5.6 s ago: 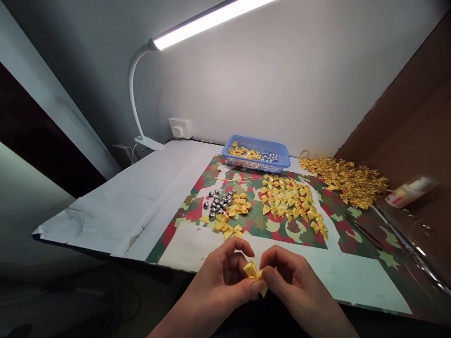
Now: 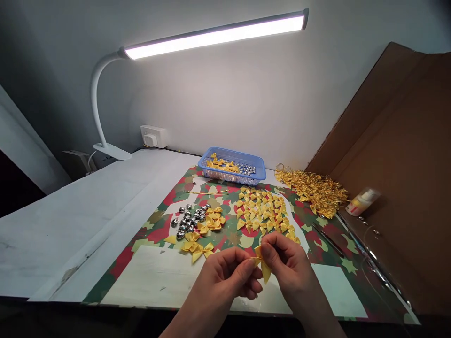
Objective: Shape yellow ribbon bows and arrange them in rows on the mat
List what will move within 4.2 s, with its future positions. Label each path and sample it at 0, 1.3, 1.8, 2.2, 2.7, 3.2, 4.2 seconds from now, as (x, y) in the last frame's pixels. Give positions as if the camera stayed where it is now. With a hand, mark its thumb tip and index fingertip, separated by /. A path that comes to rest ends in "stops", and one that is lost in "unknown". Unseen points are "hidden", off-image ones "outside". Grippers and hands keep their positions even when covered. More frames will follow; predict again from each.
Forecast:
yellow ribbon bow: (263, 261) (268, 234) (275, 235) hidden hidden hidden hidden
yellow ribbon bow: (203, 252) (203, 252) (203, 252) (203, 252) (205, 269) (217, 282) (219, 283)
right hand: (261, 241)/(264, 261) (261, 253)/(260, 234) (270, 257)/(262, 244) (214, 269)/(211, 264) (219, 277)/(213, 286) (223, 275)/(219, 285) (229, 270)/(222, 280)

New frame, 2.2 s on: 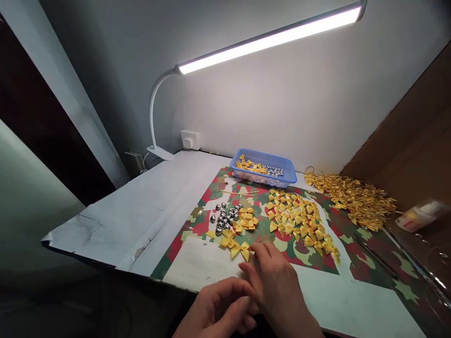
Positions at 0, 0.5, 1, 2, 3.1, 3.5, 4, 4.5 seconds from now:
yellow ribbon bow: (240, 250) (246, 260) (258, 274) (262, 275) (271, 290) (271, 304) (271, 309) (269, 310)
right hand: (251, 261)/(248, 256) (260, 269)/(255, 277) (267, 269)/(264, 277) (275, 264)/(265, 273) (276, 275)/(272, 293) (271, 284)/(275, 308) (273, 283)/(274, 309) (271, 286)/(274, 314)

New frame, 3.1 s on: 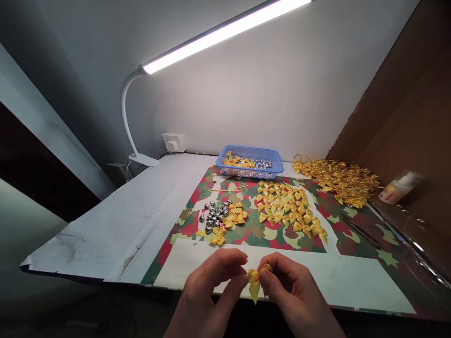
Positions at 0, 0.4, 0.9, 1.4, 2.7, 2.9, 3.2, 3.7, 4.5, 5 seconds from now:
yellow ribbon bow: (257, 280) (258, 293) (258, 298) (256, 299) (260, 292) (260, 291) (257, 286) (255, 287) (259, 287) (258, 288)
left hand: (248, 272)/(250, 263) (253, 279)/(251, 299) (257, 280)/(251, 303) (261, 276)/(257, 287) (257, 272)/(256, 268) (265, 288)/(258, 271) (258, 289)/(260, 266) (257, 289)/(260, 266) (263, 281)/(255, 268) (261, 261)/(251, 292)
right hand: (258, 265)/(258, 282) (255, 275)/(262, 296) (256, 273)/(260, 297) (256, 276)/(262, 301) (263, 277)/(265, 282) (263, 276)/(265, 280) (266, 282)/(265, 295) (261, 278)/(261, 292) (262, 276)/(265, 288) (258, 279)/(259, 296)

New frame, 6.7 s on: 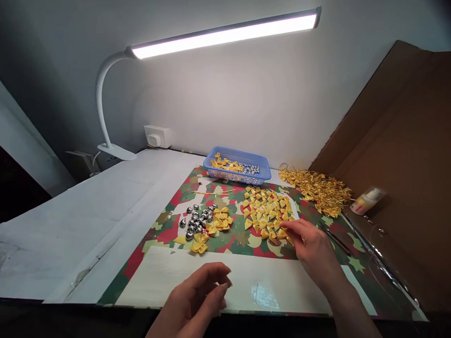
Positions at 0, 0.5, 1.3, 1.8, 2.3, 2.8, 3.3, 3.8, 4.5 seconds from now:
yellow ribbon bow: (277, 233) (269, 230) (261, 227) (261, 227) hidden hidden hidden hidden hidden
yellow ribbon bow: (200, 243) (200, 243) (200, 243) (200, 243) (200, 245) (223, 258) (229, 265) (237, 282) (243, 289)
right hand: (291, 230)/(277, 226) (276, 247)/(260, 234) (276, 244)/(257, 235) (285, 251)/(262, 233) (280, 282)/(258, 265) (233, 250)/(222, 256) (235, 255)/(236, 278) (236, 269)/(226, 263) (248, 263)/(241, 272)

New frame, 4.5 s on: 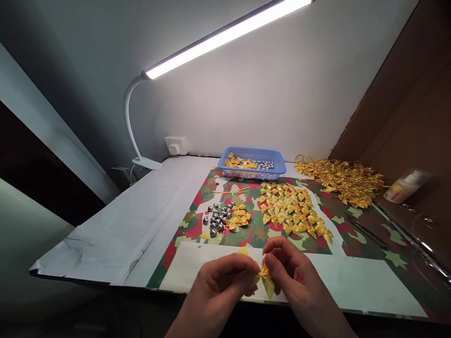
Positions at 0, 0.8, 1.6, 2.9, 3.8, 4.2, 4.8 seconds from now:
yellow ribbon bow: (264, 276) (259, 277) (259, 282) (274, 234) hidden hidden hidden
yellow ribbon bow: hidden hidden hidden (232, 223) (228, 227) (224, 223) (242, 263)
left hand: (260, 269)/(264, 280) (260, 277)/(255, 258) (264, 279)/(258, 259) (250, 266)/(249, 248) (217, 256)/(218, 252) (211, 261)/(214, 257) (253, 266)/(247, 245)
right hand: (266, 253)/(261, 262) (272, 269)/(264, 257) (271, 273)/(267, 287) (281, 227)/(281, 229) (242, 231)/(234, 233) (243, 216)/(241, 225) (252, 249)/(260, 266)

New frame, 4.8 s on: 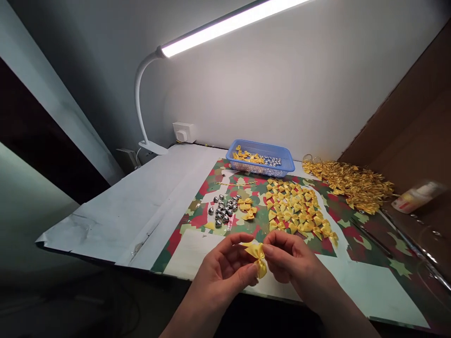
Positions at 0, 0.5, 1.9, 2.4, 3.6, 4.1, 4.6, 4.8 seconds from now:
yellow ribbon bow: (257, 255) (269, 259) (267, 261) (271, 268) (345, 237) (329, 237) (331, 246) (331, 246)
left hand: (261, 260)/(255, 238) (253, 263)/(273, 253) (269, 269)/(258, 230) (270, 262)/(265, 237) unknown
right hand: (261, 242)/(267, 260) (270, 247)/(264, 262) (274, 255)/(270, 244) (268, 254)/(272, 269) (350, 230)/(349, 236) (338, 232)/(334, 236) (343, 229)/(340, 235) (307, 214)/(303, 219)

